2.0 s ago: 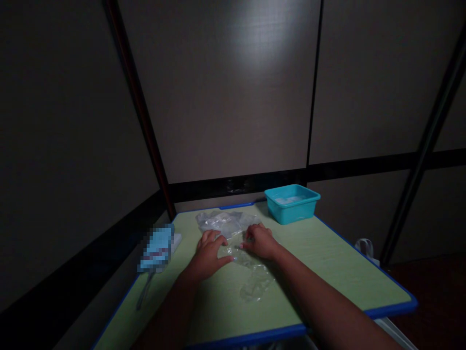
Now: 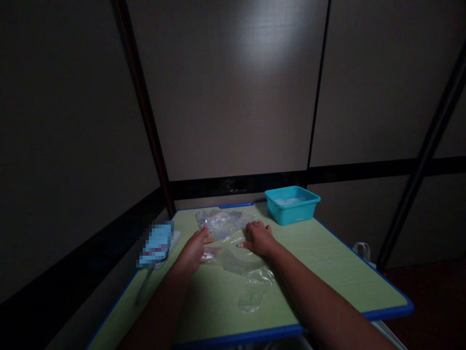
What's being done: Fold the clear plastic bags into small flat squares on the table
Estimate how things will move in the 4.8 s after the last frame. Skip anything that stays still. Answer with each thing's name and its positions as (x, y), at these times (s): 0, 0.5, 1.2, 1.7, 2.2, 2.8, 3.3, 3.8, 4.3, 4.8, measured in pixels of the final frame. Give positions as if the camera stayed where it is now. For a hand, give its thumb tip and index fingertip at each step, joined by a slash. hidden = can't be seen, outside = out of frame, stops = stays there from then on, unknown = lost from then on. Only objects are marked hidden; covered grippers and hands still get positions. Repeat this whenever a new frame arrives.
clear plastic bag: (240, 264) (242, 260) (240, 262) (238, 269) (237, 271) (240, 277) stops
left hand: (207, 226)/(211, 232) (210, 226)/(219, 236) (214, 230)/(229, 246) (194, 219)/(201, 228) (224, 235)/(225, 237) (232, 252)/(226, 249) (222, 236)/(215, 245) (239, 253)/(240, 236) (233, 255)/(229, 238) (244, 258)/(242, 236)
right hand: (241, 245)/(247, 234) (248, 230)/(249, 230) (251, 232)/(253, 232) (250, 234)/(249, 226) (239, 252)/(239, 230) (242, 275)/(239, 232) (243, 275)/(239, 232) (240, 275)/(239, 232) (243, 276)/(238, 234) (240, 272)/(238, 233)

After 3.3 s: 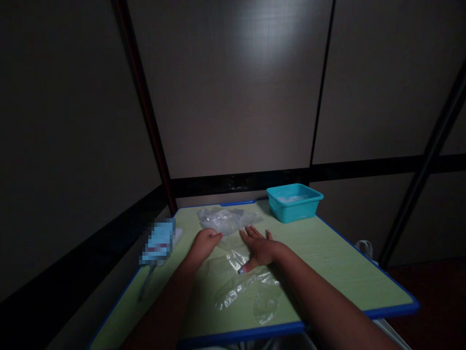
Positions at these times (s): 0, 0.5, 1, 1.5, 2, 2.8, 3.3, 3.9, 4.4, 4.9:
left hand: (223, 233)/(217, 243) (241, 250)/(241, 234) (235, 252)/(231, 236) (246, 256)/(244, 234) (233, 249)/(227, 235) (224, 230)/(223, 234) (226, 238)/(225, 237) (233, 243)/(233, 229) (253, 273)/(246, 240) (228, 252)/(217, 236)
right hand: (245, 273)/(241, 230) (242, 272)/(241, 229) (245, 274)/(240, 232) (242, 269)/(240, 231) (242, 266)/(241, 230) (243, 269)/(241, 230) (243, 269)/(241, 230) (243, 269)/(241, 230) (247, 238)/(246, 226) (244, 239)/(247, 224)

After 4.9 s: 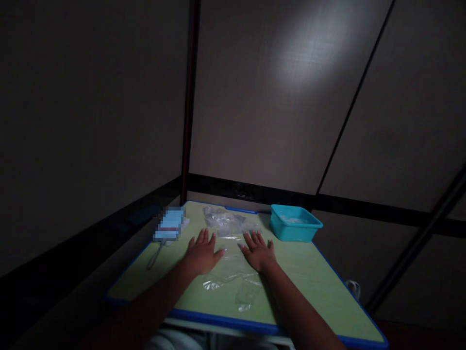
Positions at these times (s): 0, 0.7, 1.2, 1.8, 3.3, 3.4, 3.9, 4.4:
left hand: (227, 251)/(219, 235) (254, 272)/(243, 252) (229, 282)/(222, 255) (258, 300)/(257, 267) (218, 330)/(226, 314) (219, 328)/(226, 318) (219, 329)/(223, 328) (220, 330)/(224, 319)
right hand: (243, 244)/(247, 232) (245, 245)/(247, 232) (250, 240)/(252, 230) (259, 244)/(261, 234) (250, 245)/(257, 231) (245, 249)/(250, 232) (241, 253)/(247, 235) unknown

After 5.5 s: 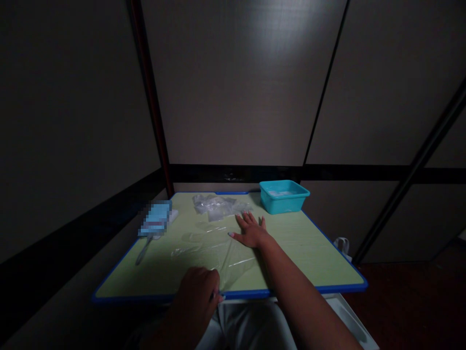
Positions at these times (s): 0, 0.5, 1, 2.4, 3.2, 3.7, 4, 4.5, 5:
left hand: (214, 296)/(216, 297) (212, 281)/(219, 273) (208, 257)/(212, 257) (211, 239)/(212, 246) (213, 254)/(213, 253) (213, 252)/(208, 252) (212, 251)/(210, 249) (211, 251)/(214, 246) (212, 242)/(211, 246)
right hand: (232, 233)/(238, 215) (232, 232)/(238, 214) (232, 228)/(234, 221) (241, 258)/(241, 253) stops

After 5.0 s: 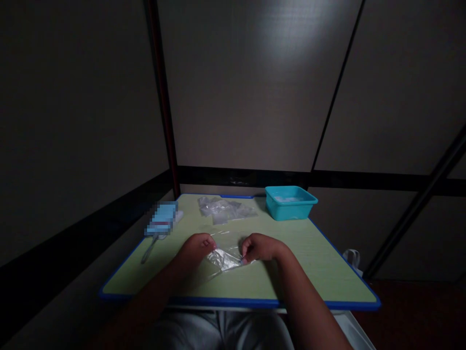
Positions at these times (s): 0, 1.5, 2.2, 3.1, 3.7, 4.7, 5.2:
left hand: (216, 245)/(214, 249) (216, 318)/(229, 271) (195, 305)/(207, 263) (218, 220)/(218, 218) (213, 210)/(214, 213) (214, 205)/(220, 224) (213, 205)/(221, 222)
right hand: (246, 265)/(245, 260) (251, 277)/(257, 255) (236, 282)/(245, 255) (239, 229)/(239, 231) (230, 219)/(226, 220) (236, 210)/(232, 214) (240, 210)/(234, 213)

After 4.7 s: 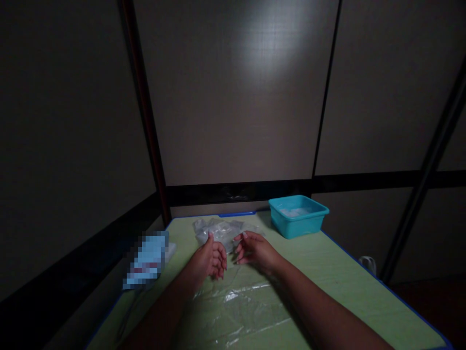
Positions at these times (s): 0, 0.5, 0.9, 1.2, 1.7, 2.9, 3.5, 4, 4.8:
clear plastic bag: (236, 299) (234, 299) (234, 299) (234, 298) (235, 295) (231, 294) (230, 294) (230, 287) (232, 285)
left hand: (214, 232)/(225, 257) (213, 232)/(225, 254) (205, 229)/(223, 242) (205, 228)/(228, 239) (215, 236)/(220, 246) (213, 265)/(204, 262) (213, 248)/(209, 256) (200, 255)/(203, 258) (227, 281)/(217, 266)
right hand: (242, 234)/(237, 240) (246, 233)/(240, 238) (249, 231)/(241, 237) (248, 232)/(241, 240) (259, 227)/(254, 237) (256, 265)/(262, 255) (258, 265)/(262, 258) (260, 262)/(262, 257) (261, 257)/(262, 254)

